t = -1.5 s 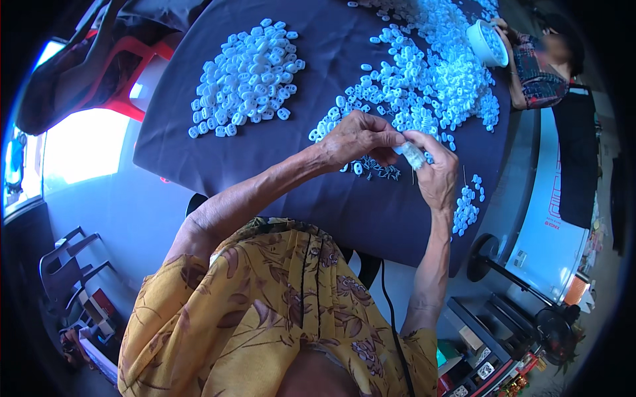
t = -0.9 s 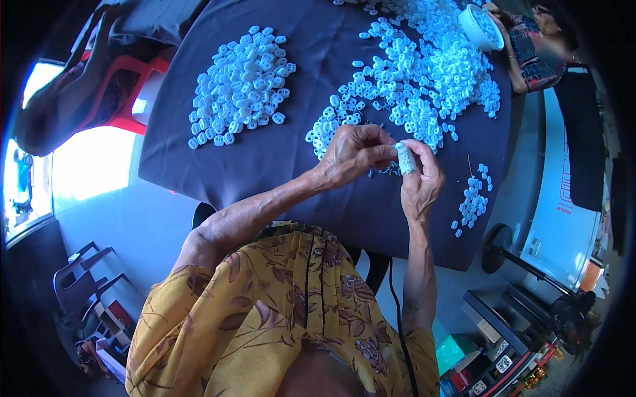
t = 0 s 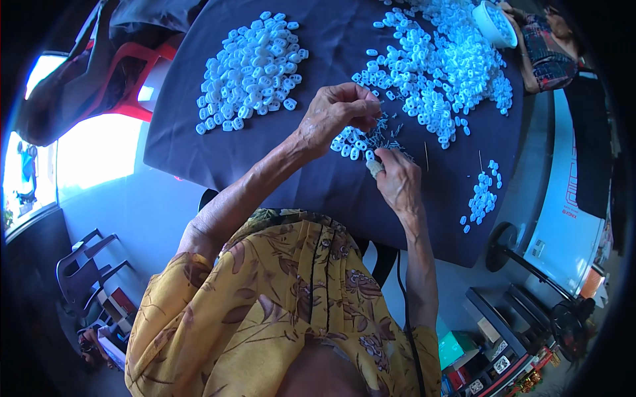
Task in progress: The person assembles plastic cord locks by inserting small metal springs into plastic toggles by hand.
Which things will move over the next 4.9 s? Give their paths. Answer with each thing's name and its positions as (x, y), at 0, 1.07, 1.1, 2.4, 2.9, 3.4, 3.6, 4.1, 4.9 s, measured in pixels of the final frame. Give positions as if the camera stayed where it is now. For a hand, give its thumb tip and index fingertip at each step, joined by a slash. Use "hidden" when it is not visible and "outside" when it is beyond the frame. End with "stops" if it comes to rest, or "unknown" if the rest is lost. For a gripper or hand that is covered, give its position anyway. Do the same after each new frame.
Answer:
white plastic toggle insert: (370, 155) (422, 127) (423, 123) (445, 111) (444, 111) (456, 108) (454, 106) (450, 109) (450, 111)
left hand: (377, 102)/(375, 108) (413, 134)/(413, 132) (416, 133)/(416, 132) (434, 104)/(433, 107) (433, 104)/(432, 109) (439, 109)/(437, 115) (440, 109)/(439, 116) (436, 114)/(434, 117) (441, 120)/(434, 125)
right hand: (384, 164)/(380, 152) (433, 136)/(428, 120) (434, 134)/(430, 118) (461, 134)/(459, 111) (451, 128)/(450, 106) (465, 126)/(462, 102) (461, 115)/(465, 99) (458, 126)/(457, 104) (460, 129)/(457, 105)

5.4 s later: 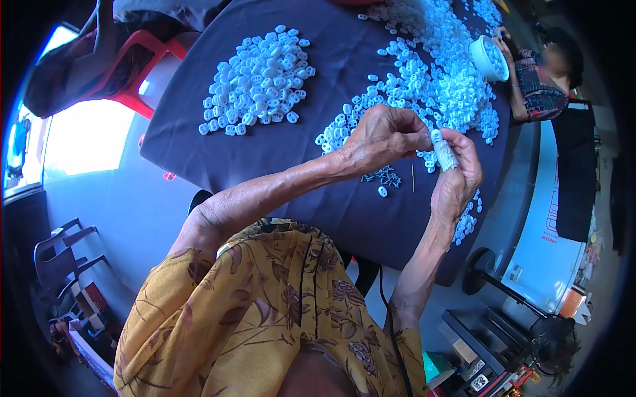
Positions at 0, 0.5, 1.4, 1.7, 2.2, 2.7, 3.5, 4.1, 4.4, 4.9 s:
left hand: (429, 144)/(423, 145) (428, 138)/(424, 139) (417, 136)/(412, 141) (417, 132)/(412, 141) (417, 137)/(411, 144) (414, 144)/(412, 149) (409, 134)/(406, 141) (410, 144)/(432, 117) (420, 148)/(427, 128) (411, 150)/(433, 128)
right hand: (445, 150)/(443, 132) (437, 150)/(434, 131) (418, 156)/(423, 133) (417, 158)/(421, 139) (416, 159)/(420, 144) (418, 161)/(419, 143) (407, 152)/(418, 131) (409, 154)/(425, 104) stops

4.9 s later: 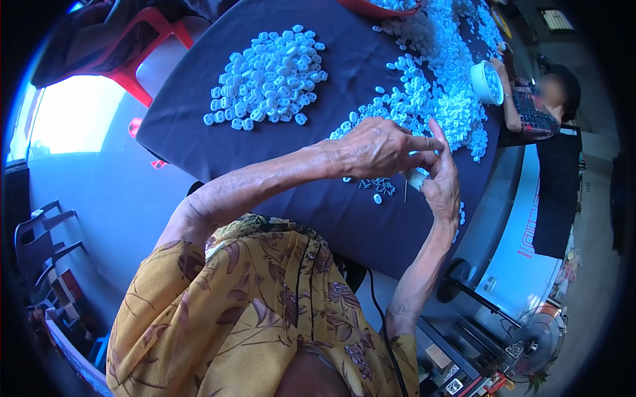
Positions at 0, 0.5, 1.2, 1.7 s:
left hand: (414, 164)/(436, 146) (387, 162)/(420, 139) (394, 127)/(398, 126) (398, 132)/(401, 133)
right hand: (410, 171)/(431, 124) (424, 138)/(464, 104) (416, 152)/(428, 130) (407, 159)/(411, 137)

